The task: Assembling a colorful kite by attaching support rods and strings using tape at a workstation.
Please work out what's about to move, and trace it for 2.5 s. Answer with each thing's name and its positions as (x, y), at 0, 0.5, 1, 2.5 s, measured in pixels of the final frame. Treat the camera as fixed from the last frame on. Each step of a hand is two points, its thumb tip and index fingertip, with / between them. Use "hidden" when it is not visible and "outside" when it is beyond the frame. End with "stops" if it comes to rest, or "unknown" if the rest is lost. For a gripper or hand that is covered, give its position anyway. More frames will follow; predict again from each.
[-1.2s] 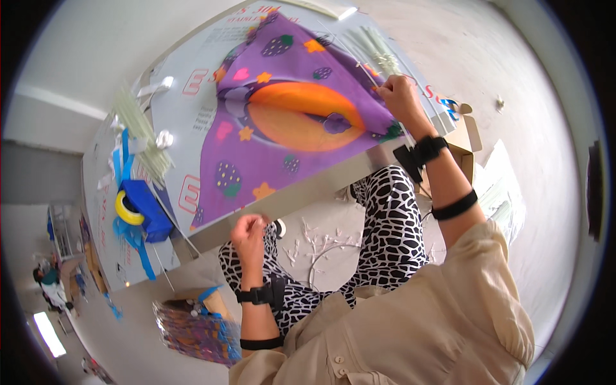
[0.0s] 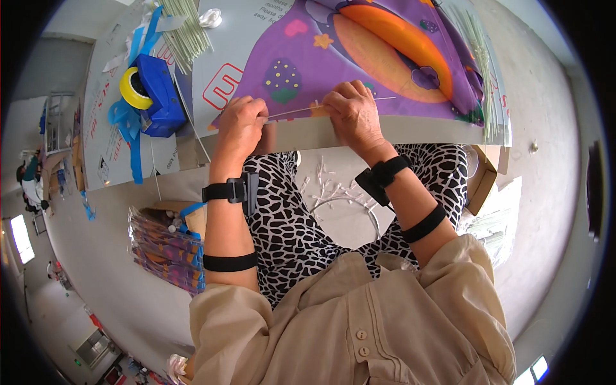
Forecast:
left hand: (263, 118)/(261, 115) (269, 112)/(271, 108) (273, 113)/(280, 107) (273, 109)/(279, 106)

